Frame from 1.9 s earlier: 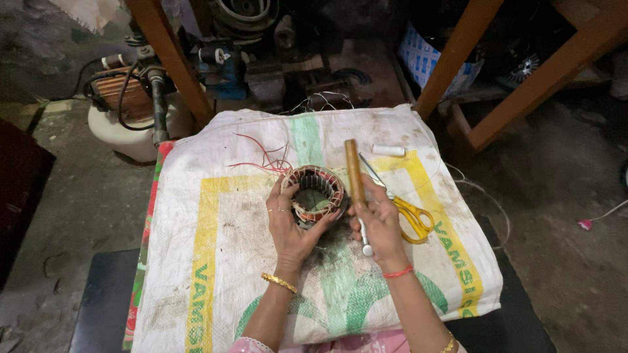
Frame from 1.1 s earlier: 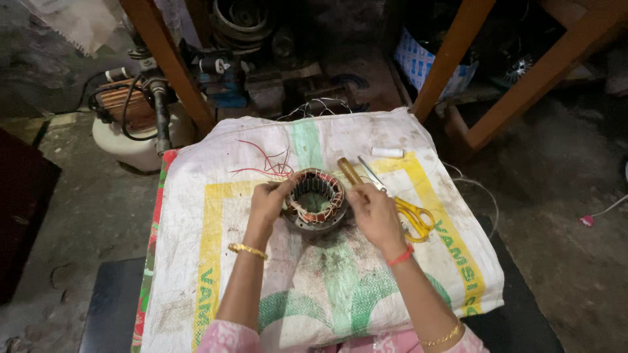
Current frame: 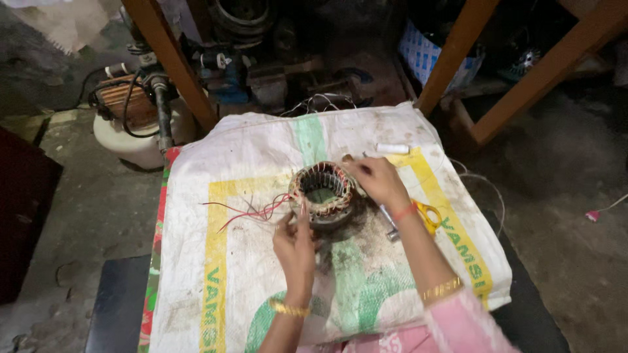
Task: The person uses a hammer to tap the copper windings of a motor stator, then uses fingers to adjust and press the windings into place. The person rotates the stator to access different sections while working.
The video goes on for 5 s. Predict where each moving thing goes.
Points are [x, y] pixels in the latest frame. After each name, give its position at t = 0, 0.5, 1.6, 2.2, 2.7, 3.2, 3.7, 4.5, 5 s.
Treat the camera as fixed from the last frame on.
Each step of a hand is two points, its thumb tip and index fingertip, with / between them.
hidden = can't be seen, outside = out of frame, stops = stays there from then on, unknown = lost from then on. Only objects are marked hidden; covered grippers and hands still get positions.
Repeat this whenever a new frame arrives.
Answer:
wooden-handled hammer: [373, 193] [372, 183] [361, 196] [356, 200] [355, 207] [338, 215] [332, 214] [324, 229] [326, 225]
left hand: [307, 212]/[296, 214] [350, 214]/[331, 191] [345, 221]/[332, 196] [346, 221]/[328, 194] [345, 219]/[304, 192] [347, 223]/[287, 190] [339, 230]/[283, 193] [322, 222]/[299, 203] [326, 224]/[285, 199]
right hand: [348, 169]/[352, 168] [373, 190]/[379, 182] [359, 209]/[363, 183] [359, 213]/[361, 186] [357, 221]/[361, 193] [344, 233]/[340, 204] [341, 231]/[336, 203] [332, 242]/[311, 213] [328, 238]/[314, 206]

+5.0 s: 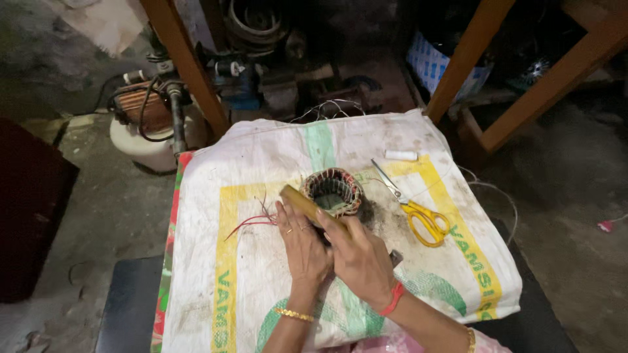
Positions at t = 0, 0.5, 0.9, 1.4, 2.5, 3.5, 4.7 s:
wooden-handled hammer: [332, 222] [391, 199] [391, 200] [391, 197] [360, 200] [364, 202] [370, 190]
left hand: [332, 223]/[292, 197] [372, 213]/[339, 183] [364, 209]/[355, 200] [335, 232]/[327, 205] [345, 229]/[340, 198] [342, 227]/[337, 198] [289, 198]/[275, 177]
right hand: [333, 236]/[320, 204] [394, 193]/[386, 179] [398, 198]/[388, 184] [394, 198]/[390, 176] [360, 202]/[356, 177] [362, 204]/[369, 180] [370, 197]/[374, 177]

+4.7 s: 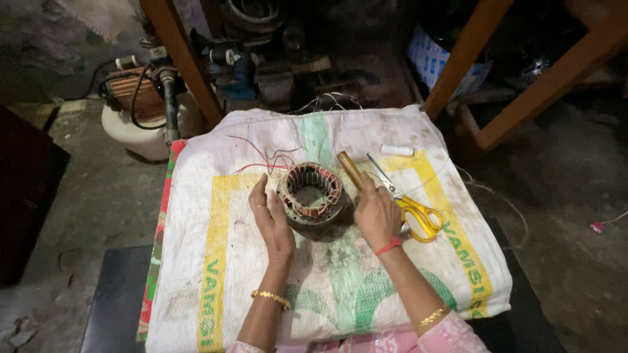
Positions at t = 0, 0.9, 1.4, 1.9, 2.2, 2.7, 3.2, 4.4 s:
wooden-handled hammer: [363, 187] [326, 232] [327, 229] [325, 221] [327, 216] [326, 233] [333, 216] [375, 184]
left hand: [280, 193]/[267, 172] [277, 200]/[261, 180] [281, 202]/[277, 184] [281, 205]/[276, 184] [283, 205]/[277, 184] [280, 200]/[276, 182] [281, 200]/[277, 182] [299, 196]/[283, 185]
right hand: [364, 194]/[368, 174] [336, 235]/[326, 223] [327, 236]/[323, 215] [332, 228]/[324, 210] [328, 229]/[325, 206] [329, 243]/[324, 226] [339, 228]/[328, 214] [374, 194]/[381, 175]

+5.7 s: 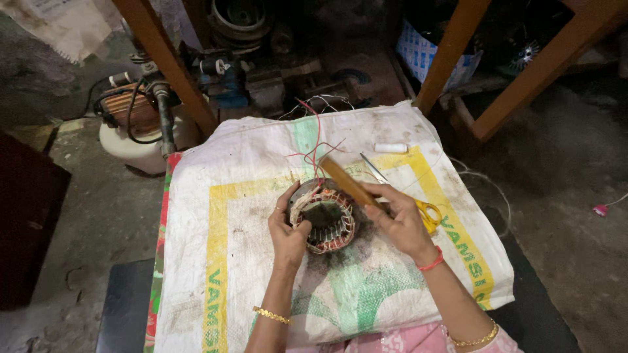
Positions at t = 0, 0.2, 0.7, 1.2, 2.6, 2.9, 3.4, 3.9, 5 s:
copper-wound motor stator: [324, 216] [324, 217] [324, 216] [311, 205] [306, 198] [307, 197] [305, 197] [305, 199] [300, 191]
left hand: [306, 224]/[299, 182] [307, 226]/[300, 184] [308, 227]/[299, 185] [298, 210]/[279, 189] [284, 209]/[270, 183] [288, 210]/[272, 185] [276, 209]/[275, 185] [278, 210]/[270, 185] [243, 219]/[268, 210]
right hand: [366, 210]/[362, 187] [367, 208]/[362, 185] [369, 212]/[361, 188] [374, 204]/[372, 184] [337, 214]/[340, 195] [338, 214]/[342, 195] [294, 225]/[319, 159] [304, 211]/[326, 155] [300, 198]/[287, 158]

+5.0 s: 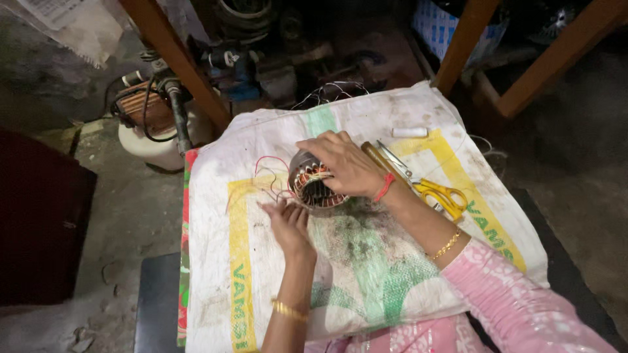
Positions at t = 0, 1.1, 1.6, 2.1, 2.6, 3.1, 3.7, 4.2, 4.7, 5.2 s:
copper-wound motor stator: [318, 179] [321, 176] [321, 177] [321, 174] [322, 176] [337, 164] [326, 175] [324, 176] [330, 171] [331, 172]
left hand: [262, 210]/[286, 200] [334, 154]/[316, 139] [334, 160]/[315, 142] [333, 153]/[314, 141] [339, 154]/[313, 140] [355, 138]/[328, 124] [340, 155]/[324, 143] [341, 159]/[324, 145] [351, 154]/[328, 145] [349, 150]/[323, 143]
right hand: [318, 186]/[303, 146] [334, 222]/[334, 215] [332, 223]/[328, 202] [334, 216]/[327, 196] [334, 219]/[340, 217] [359, 195]/[360, 180] [342, 209]/[338, 192] [337, 213]/[339, 208] [320, 214]/[326, 214] [362, 188]/[361, 189]

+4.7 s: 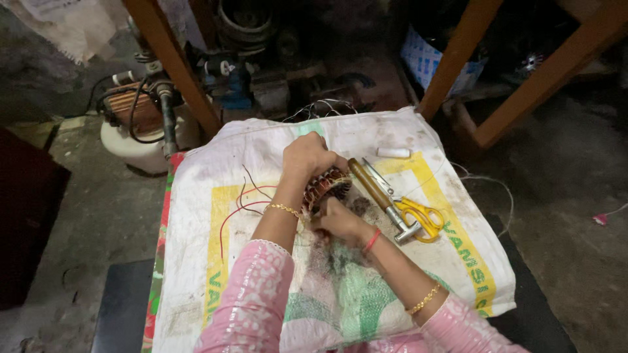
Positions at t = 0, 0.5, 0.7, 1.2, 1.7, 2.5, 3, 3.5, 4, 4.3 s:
left hand: [345, 167]/[323, 158] [343, 164]/[318, 155] [341, 162]/[316, 156] [338, 162]/[316, 157] [336, 161]/[314, 156] [336, 164]/[314, 161] [335, 165]/[314, 158] [341, 155]/[312, 153] [336, 170]/[311, 155] [337, 171]/[311, 167]
right hand: [310, 225]/[316, 224] [352, 202]/[351, 202] [351, 207]/[347, 208] [337, 194]/[349, 202] [310, 229]/[314, 214] [351, 204]/[356, 201] [314, 224]/[323, 215] [337, 215]/[333, 192] [353, 202]/[352, 193] [343, 214]/[338, 199]

